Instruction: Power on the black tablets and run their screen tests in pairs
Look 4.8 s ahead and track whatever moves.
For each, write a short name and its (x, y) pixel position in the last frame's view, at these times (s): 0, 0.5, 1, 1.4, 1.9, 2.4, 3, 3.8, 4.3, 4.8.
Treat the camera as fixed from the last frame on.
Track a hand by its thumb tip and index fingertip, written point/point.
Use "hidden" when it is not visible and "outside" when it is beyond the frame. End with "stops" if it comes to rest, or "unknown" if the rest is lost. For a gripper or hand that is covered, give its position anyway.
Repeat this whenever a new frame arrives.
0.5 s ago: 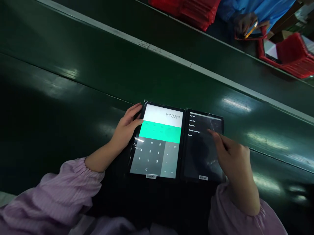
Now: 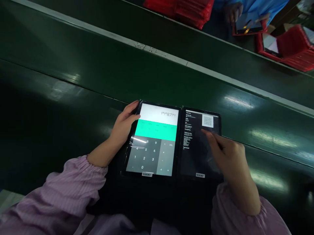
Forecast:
right hand: (206, 132)/(197, 132) (179, 142)/(176, 154) (169, 134)/(174, 149) (167, 136)/(163, 136) (172, 146)/(177, 161) (176, 142)/(184, 162) (175, 141)/(181, 160) (170, 135)/(168, 143) (202, 131)/(194, 132) (209, 133)/(200, 134)

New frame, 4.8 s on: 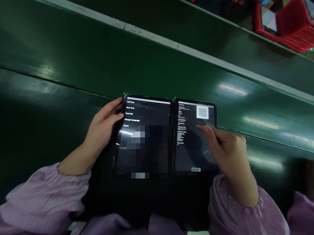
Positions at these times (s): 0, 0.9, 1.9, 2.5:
left hand: (126, 114)/(123, 98) (126, 111)/(124, 98) (132, 118)/(125, 96) (125, 105)/(127, 92)
right hand: (203, 126)/(194, 127) (190, 128)/(186, 141) (195, 126)/(189, 126) (193, 115)/(188, 112)

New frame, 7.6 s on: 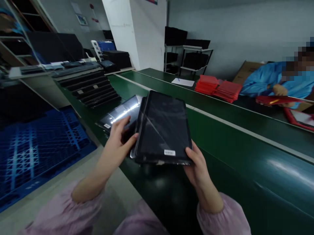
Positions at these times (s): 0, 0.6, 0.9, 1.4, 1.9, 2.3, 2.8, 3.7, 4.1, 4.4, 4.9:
black tablet with white label: (164, 127) (231, 190) (251, 204) (253, 204) (254, 204) (243, 195) (241, 189) (243, 188) stops
black tablet with white label: (139, 129) (201, 164) (201, 167) (205, 169) (207, 168) (203, 167) stops
left hand: (138, 130)/(134, 119) (196, 161)/(188, 154) (191, 158)/(186, 147) (216, 154)/(213, 145) (217, 152)/(215, 145) (189, 150)/(187, 147) (192, 151)/(189, 143) (195, 160)/(184, 138) (192, 158)/(183, 142) (193, 158)/(183, 142) (196, 158)/(186, 143)
right hand: (184, 144)/(179, 133) (249, 200)/(241, 194) (269, 216)/(273, 211) (272, 190)/(272, 189) (272, 192)/(273, 185) (266, 192)/(267, 183) (263, 189)/(256, 180) (260, 207)/(244, 200) (256, 214)/(239, 201) (254, 222)/(234, 207) (253, 228)/(233, 207)

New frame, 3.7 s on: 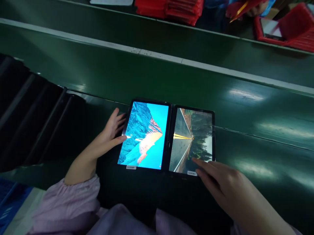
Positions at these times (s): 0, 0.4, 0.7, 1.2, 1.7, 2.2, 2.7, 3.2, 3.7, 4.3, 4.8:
left hand: (129, 134)/(118, 105) (128, 132)/(122, 110) (128, 131)/(122, 110) (130, 130)/(124, 110) (129, 127)/(124, 111) (129, 124)/(125, 112) (130, 123)/(126, 113) (130, 123)/(126, 113) (130, 123)/(127, 113) (130, 123)/(125, 114) (127, 125)/(124, 114)
right hand: (198, 167)/(187, 160) (195, 173)/(183, 161) (195, 176)/(181, 165) (194, 180)/(179, 166) (174, 148)/(170, 138) (182, 144)/(176, 139) (185, 142)/(182, 146) (178, 143)/(172, 137) (183, 141)/(178, 138) (198, 138)/(193, 131) (200, 148)/(192, 138)

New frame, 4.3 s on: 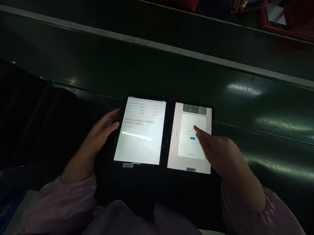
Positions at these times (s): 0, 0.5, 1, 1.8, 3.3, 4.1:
right hand: (198, 133)/(193, 126) (200, 144)/(191, 133) (199, 154)/(190, 147) (196, 156)/(189, 146) (207, 134)/(200, 127) (210, 126)/(202, 120)

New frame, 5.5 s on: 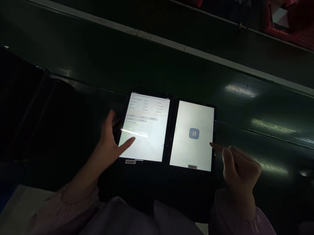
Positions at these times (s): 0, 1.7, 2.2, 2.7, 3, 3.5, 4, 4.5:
right hand: (220, 146)/(224, 172) (210, 162)/(198, 167) (203, 144)/(195, 138) (204, 143)/(196, 139) (208, 148)/(199, 142) (195, 169)/(185, 165) (193, 166)/(184, 168) (200, 161)/(188, 157)

